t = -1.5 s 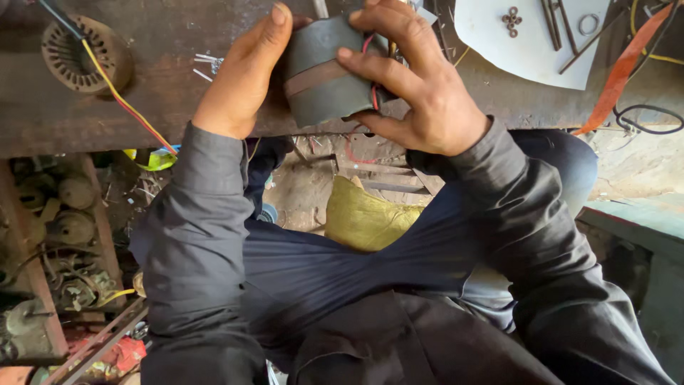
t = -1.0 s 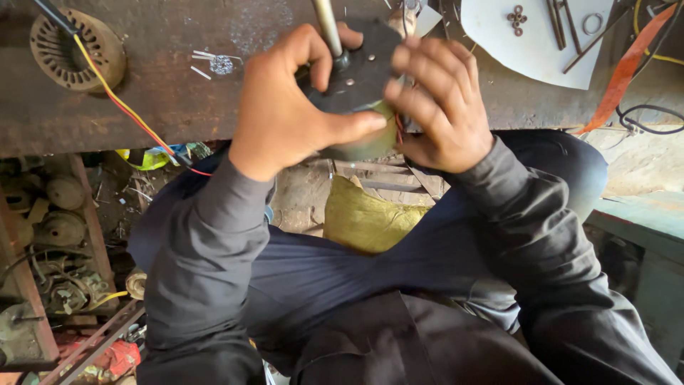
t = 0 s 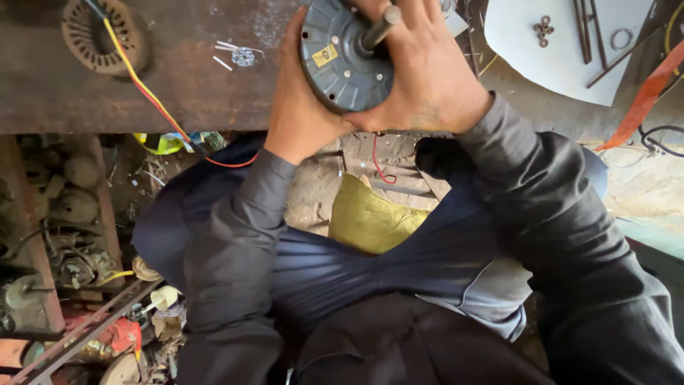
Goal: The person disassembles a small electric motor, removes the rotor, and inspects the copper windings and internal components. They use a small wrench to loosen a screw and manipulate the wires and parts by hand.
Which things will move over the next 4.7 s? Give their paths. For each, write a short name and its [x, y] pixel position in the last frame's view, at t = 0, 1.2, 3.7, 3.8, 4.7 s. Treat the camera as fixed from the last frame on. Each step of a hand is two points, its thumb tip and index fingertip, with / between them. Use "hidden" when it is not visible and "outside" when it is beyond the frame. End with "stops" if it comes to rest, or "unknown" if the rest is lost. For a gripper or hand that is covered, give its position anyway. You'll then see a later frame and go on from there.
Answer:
grey motor end cover with rotor shaft: [345, 56] [594, 32] hidden hidden hidden
stator ring with copper windings: hidden [367, 53] [340, 47] [335, 46] [358, 61]
grey motor housing cup with yellow label: hidden [357, 63] [366, 89] [365, 92] [359, 76]
left hand: [375, 111]/[295, 12] [375, 111]/[319, 7] [357, 135]/[286, 15] [352, 139]/[289, 28] [393, 157]/outside

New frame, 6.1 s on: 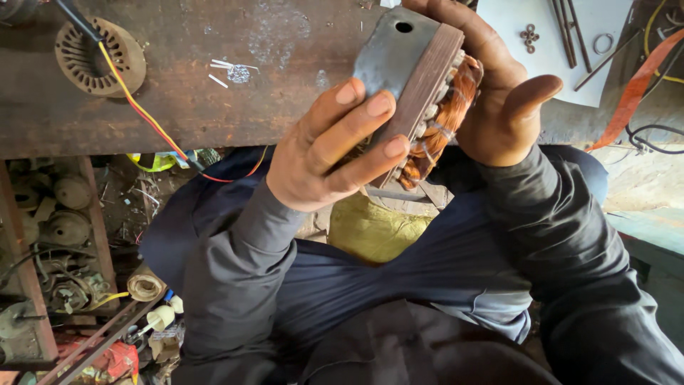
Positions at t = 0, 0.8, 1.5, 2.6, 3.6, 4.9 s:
stator ring with copper windings: [433, 109] [441, 94] [440, 110] [498, 101] [411, 103] [389, 75]
grey motor housing cup with yellow label: [390, 70] [395, 67] [384, 114] [225, 54] [128, 55] [161, 49]
left hand: [375, 138]/[407, 144] [397, 150]/[421, 135] [395, 207]/[362, 62] [127, 132]/[151, 52] [50, 168]/[31, 62] [57, 126]/[60, 30]
right hand: [567, 93]/[439, 11] [466, 155]/[456, 5] [418, 198]/[439, 25] [522, 89]/[422, 34] [502, 53]/[408, 40] [456, 61]/[408, 28]

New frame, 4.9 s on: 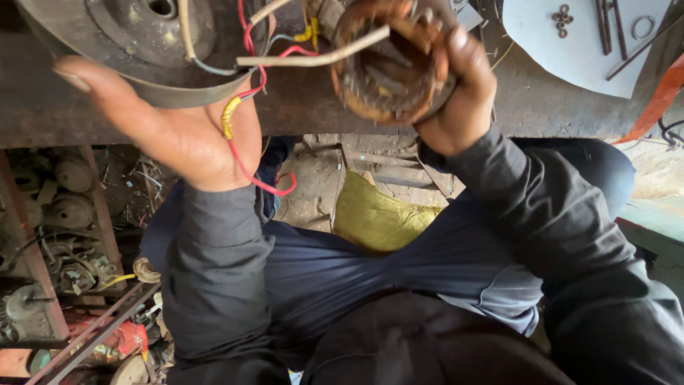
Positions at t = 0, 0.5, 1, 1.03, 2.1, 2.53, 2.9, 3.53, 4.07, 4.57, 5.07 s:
stator ring with copper windings: [393, 60] [461, 59] [496, 73] [492, 75] [427, 89] [421, 97] [396, 103] [412, 101] [421, 84] [415, 73] [410, 63]
grey motor housing cup with yellow label: [155, 30] [244, 42] [285, 40] [283, 41] [129, 70] [102, 118] [119, 161] [140, 97] [153, 91] [161, 75] [199, 45]
left hand: [47, 109]/[49, 8] [156, 96]/[187, 27] [178, 49]/[235, 11] [180, 50]/[232, 11] [148, 118]/[127, 59] [164, 164]/[48, 75] [253, 177]/[111, 96] [279, 136]/[115, 132] [290, 132]/[130, 113] [251, 93]/[131, 68] [130, 32]/[145, 1]
right hand: [465, 43]/[414, 9] [565, 18]/[523, 71] [617, 17]/[572, 61] [612, 21]/[569, 63] [481, 60]/[432, 34] [463, 66]/[415, 47] [433, 76]/[395, 57] [434, 77]/[406, 61] [468, 43]/[448, 38] unknown

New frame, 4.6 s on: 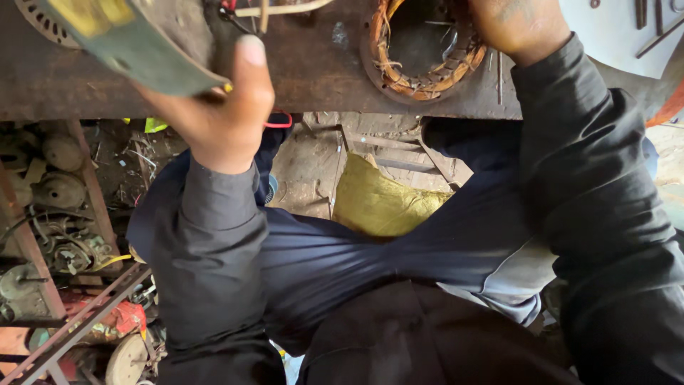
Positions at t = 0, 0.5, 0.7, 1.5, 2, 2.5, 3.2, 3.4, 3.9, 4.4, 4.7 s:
stator ring with copper windings: [426, 46] [421, 35] [416, 31] [423, 24] [414, 42] [412, 77] [411, 83] [417, 82] [417, 86] [407, 79] [407, 80]
grey motor housing cup with yellow label: [150, 41] [193, 10] [198, 10] [222, 8] [238, 23] stops
left hand: [249, 64]/[117, 33] outside outside outside/[152, 10] [375, 90]/[349, 78] [380, 127]/[329, 33] [342, 73]/[355, 52] [392, 122]/[369, 46] [433, 148]/[349, 48] [421, 138]/[336, 63] [418, 136]/[365, 94]

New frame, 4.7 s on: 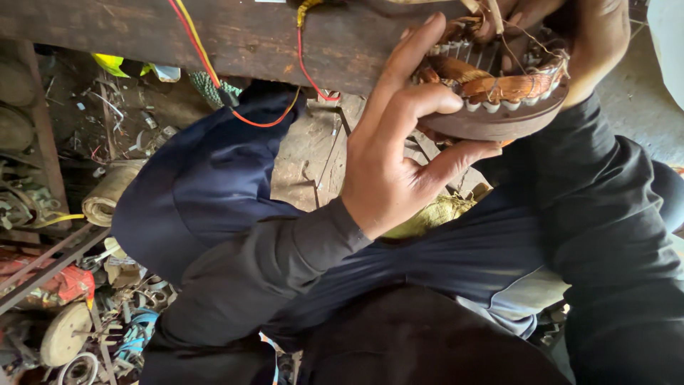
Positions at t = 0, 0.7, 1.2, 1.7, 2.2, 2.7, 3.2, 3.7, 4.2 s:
stator ring with copper windings: [492, 83] [492, 79] [493, 81] [471, 78] [464, 78] [455, 82] [464, 82] [465, 82] [473, 85]
left hand: [495, 155]/[451, 96] [495, 155]/[441, 92] [486, 160]/[445, 102] [475, 147]/[424, 45] [459, 158]/[425, 15] [472, 155]/[417, 29] [476, 157]/[423, 30] [471, 154]/[424, 30] [505, 160]/[420, 47]
right hand: [612, 6]/[532, 14] outside/[528, 11] outside/[524, 10] outside/[518, 17] [588, 54]/[546, 29] [520, 80]/[545, 75] [610, 44]/[624, 27] [563, 41]/[535, 54] [564, 82]/[524, 66]

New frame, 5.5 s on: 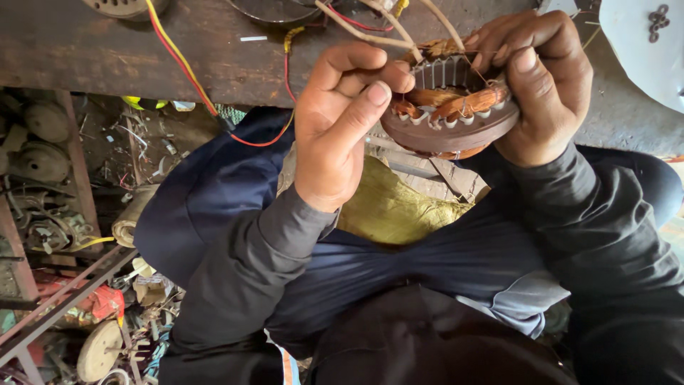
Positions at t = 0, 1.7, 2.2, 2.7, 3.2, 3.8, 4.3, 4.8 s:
stator ring with copper windings: [449, 102] [449, 100] [457, 96] [470, 94] [464, 99] [453, 96] [422, 107] [431, 104]
left hand: [384, 93]/[379, 70] outside/[259, 16] [366, 82]/[353, 59] [431, 155]/[427, 75] [438, 140]/[435, 85] [424, 170]/[411, 87] [372, 170]/[387, 70] [381, 159]/[392, 61]
right hand: [525, 54]/[509, 61] [538, 42]/[510, 58] [555, 20]/[512, 50] [567, 19]/[519, 56] [571, 24]/[512, 47] [574, 34]/[509, 41] [566, 60]/[486, 55] [630, 76]/[551, 41]

